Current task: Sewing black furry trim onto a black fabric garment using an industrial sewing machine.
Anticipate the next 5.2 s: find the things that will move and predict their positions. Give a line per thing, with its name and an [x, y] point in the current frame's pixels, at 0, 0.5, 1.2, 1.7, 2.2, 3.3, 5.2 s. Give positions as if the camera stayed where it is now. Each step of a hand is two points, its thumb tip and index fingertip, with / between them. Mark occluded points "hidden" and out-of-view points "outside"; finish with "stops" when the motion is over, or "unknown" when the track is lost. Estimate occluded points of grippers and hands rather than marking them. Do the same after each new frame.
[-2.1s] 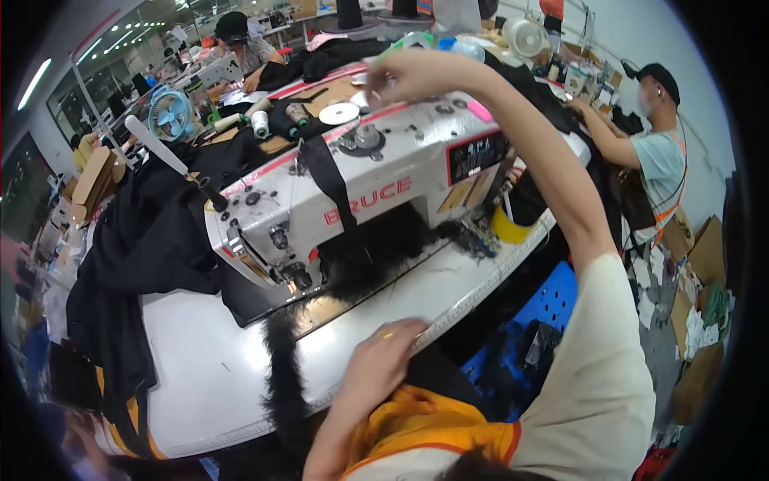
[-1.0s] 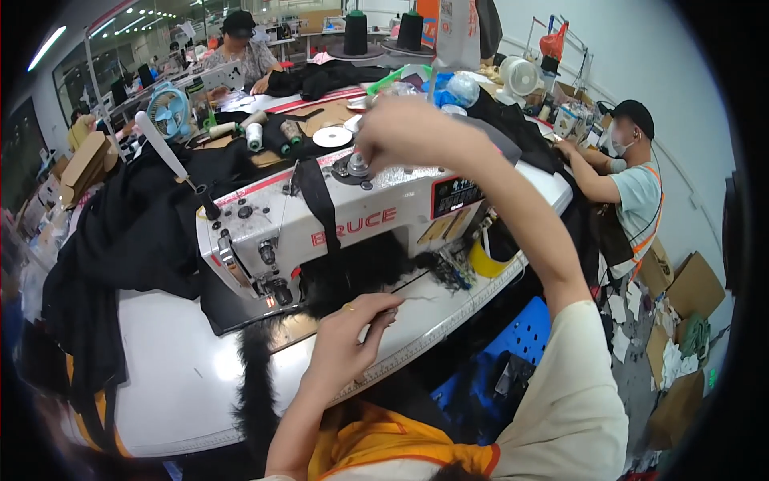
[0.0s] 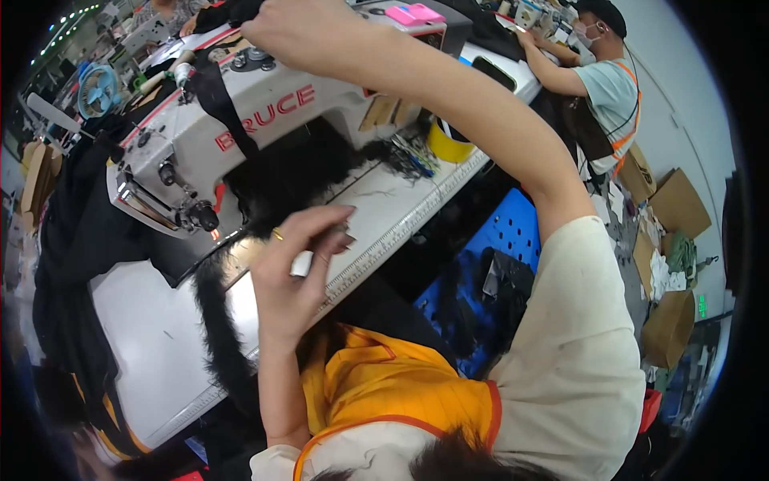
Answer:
black furry trim strip: [264, 207] [264, 207] [264, 207] [264, 207] [244, 233] [230, 273] [236, 241]
black fabric garment: [102, 216] [102, 216] [102, 216] [102, 216] [102, 216] [132, 245] [134, 236]
left hand: [333, 237]/[341, 213] [342, 345]/[347, 338] [311, 349]/[320, 342] [317, 376]/[328, 368] [231, 340]/[231, 329] [207, 299]/[209, 276] [203, 264]/[205, 252]
right hand: [262, 44]/[261, 38] [379, 276]/[358, 277] [347, 235]/[334, 237] [340, 242]/[327, 242] [265, 235]/[232, 236] [276, 239]/[248, 235] [273, 217]/[245, 214]

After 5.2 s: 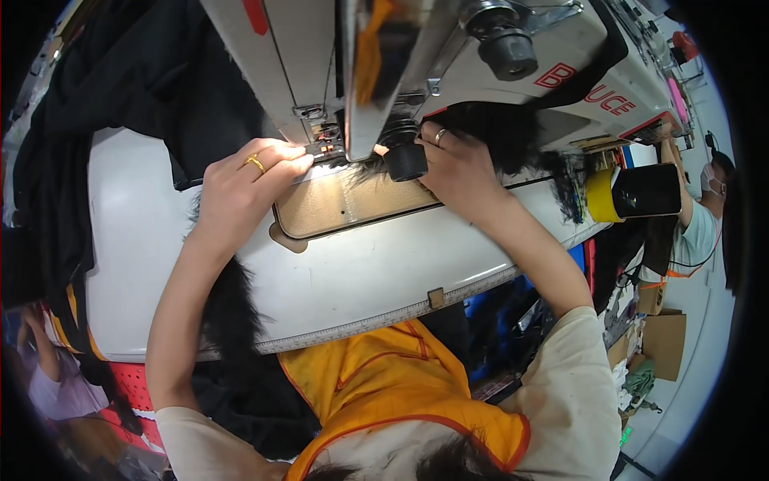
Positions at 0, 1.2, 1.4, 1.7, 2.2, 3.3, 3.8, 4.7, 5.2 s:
black furry trim strip: [358, 171] [343, 186] [341, 184] [341, 182] [347, 164] [347, 172] [355, 170] [352, 177] [338, 195]
black fabric garment: [192, 96] [195, 94] [190, 94] [191, 91] [187, 86] [188, 100] [181, 92] [196, 106] [177, 108]
left hand: [282, 175]/[298, 162] [317, 175]/[314, 162] [316, 172]/[312, 160] [296, 178]/[306, 163] [293, 175]/[310, 154] [288, 170]/[299, 158] [285, 168]/[298, 156] [327, 184]/[332, 152] [271, 187]/[273, 162]
right hand: [414, 162]/[384, 139] [361, 175]/[359, 160] [358, 177]/[356, 158] [367, 178]/[355, 157] [401, 152]/[404, 159] [428, 169]/[407, 157] [420, 164]/[398, 151] [369, 184]/[364, 161] [411, 200]/[388, 167]

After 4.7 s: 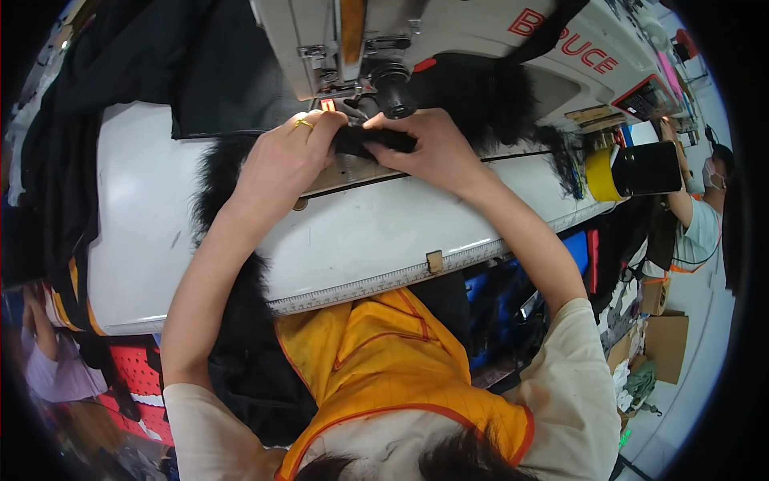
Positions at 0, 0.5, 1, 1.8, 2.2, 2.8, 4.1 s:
black furry trim strip: [353, 142] [339, 157] [357, 112] [364, 127] [306, 130] [341, 113] [293, 136]
black fabric garment: [210, 66] [198, 66] [213, 59] [217, 54] [217, 55] [205, 51] [214, 43]
left hand: [329, 150]/[335, 119] [275, 152]/[278, 127] [290, 135]/[303, 110] [297, 141]/[312, 124] [299, 133]/[315, 118] [287, 134]/[293, 118] [288, 135]/[297, 115]
right hand: [370, 149]/[365, 128] [410, 167]/[387, 131] [422, 110]/[389, 94] [406, 122]/[399, 113] [407, 122]/[412, 120] [405, 109]/[392, 99] [442, 102]/[419, 89]

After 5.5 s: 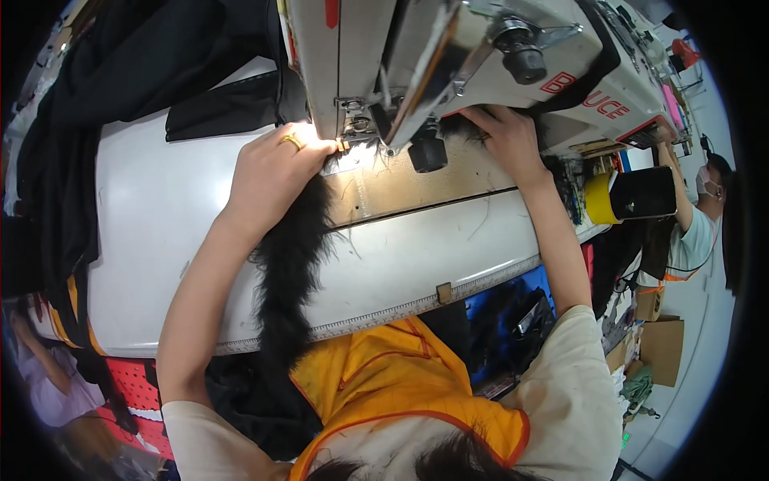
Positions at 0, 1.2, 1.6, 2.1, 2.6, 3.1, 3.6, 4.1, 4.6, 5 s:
black furry trim strip: [315, 192] [314, 180] [317, 176] [314, 183] [307, 221] [375, 226] [386, 199] [382, 199] [381, 196] [391, 223]
black fabric garment: [216, 60] [209, 53] [214, 50] [206, 43] [198, 41] [190, 57] [183, 55] [180, 55] [178, 57] [193, 63]
left hand: [316, 159]/[320, 147] [312, 161]/[323, 147] [309, 159]/[325, 143] [322, 149]/[321, 137] [290, 172]/[297, 155] [312, 195]/[325, 177] [313, 171]/[330, 156] [305, 163]/[323, 148] [309, 167]/[322, 151] [317, 197]/[326, 173]
right hand: [486, 125]/[460, 107] [442, 141]/[434, 135] [439, 137]/[429, 131] [427, 149]/[400, 132] [302, 192]/[298, 191] [368, 187]/[352, 167] [374, 165]/[375, 159] [372, 153]/[383, 152] [371, 154]/[381, 155] [372, 196]/[358, 175]

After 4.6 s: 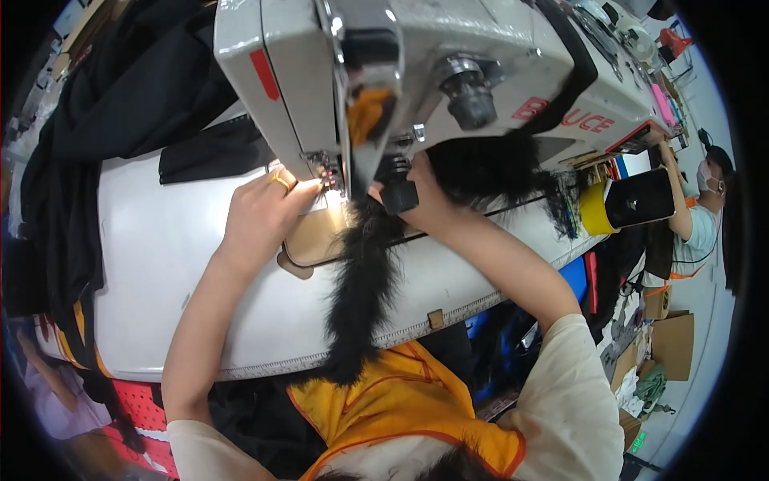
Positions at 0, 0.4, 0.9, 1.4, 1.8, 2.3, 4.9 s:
black furry trim strip: [373, 226] [382, 252] [350, 224] [281, 235] [276, 204] [289, 240] [332, 156]
black fabric garment: [168, 96] [184, 98] [134, 86] [125, 82] [144, 33] [158, 96] outside
small thread snips: hidden hidden hidden [554, 197] [427, 298] [327, 254] hidden
left hand: [300, 200]/[312, 185] [309, 230]/[316, 207] [293, 206]/[296, 194] [260, 195]/[260, 175] [244, 188]/[236, 172] [285, 223]/[279, 203] [243, 237]/[232, 221]
right hand: [361, 184]/[371, 185] [364, 226]/[347, 208] [371, 261]/[358, 252] [561, 223]/[566, 198] [429, 315]/[410, 290] [339, 248]/[334, 276] unknown

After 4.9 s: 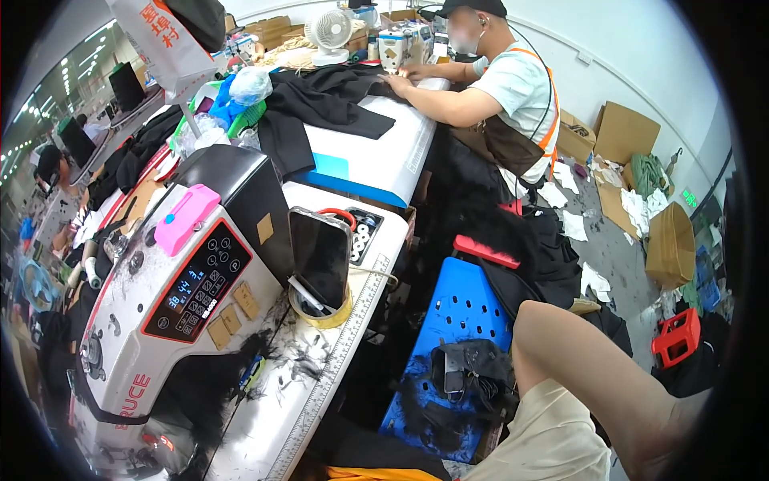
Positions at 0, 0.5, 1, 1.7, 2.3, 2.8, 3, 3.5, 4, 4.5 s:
black furry trim strip: [192, 403] [201, 408] [201, 480] [233, 458] [263, 463] [230, 454] [227, 416] [244, 422] [264, 392] [274, 392]
black fabric garment: [58, 361] [58, 361] [79, 441] [93, 425] [74, 371] [81, 412] [92, 395] [103, 423] [105, 401] [89, 383]
left hand: outside/[180, 477] outside/[171, 478] [195, 478]/[187, 474] [171, 470]/[154, 456] [112, 381]/[102, 363] [137, 425]/[127, 411] [85, 438]/[78, 423] [162, 460]/[153, 441] [167, 419]/[159, 408] [104, 423]/[96, 411]

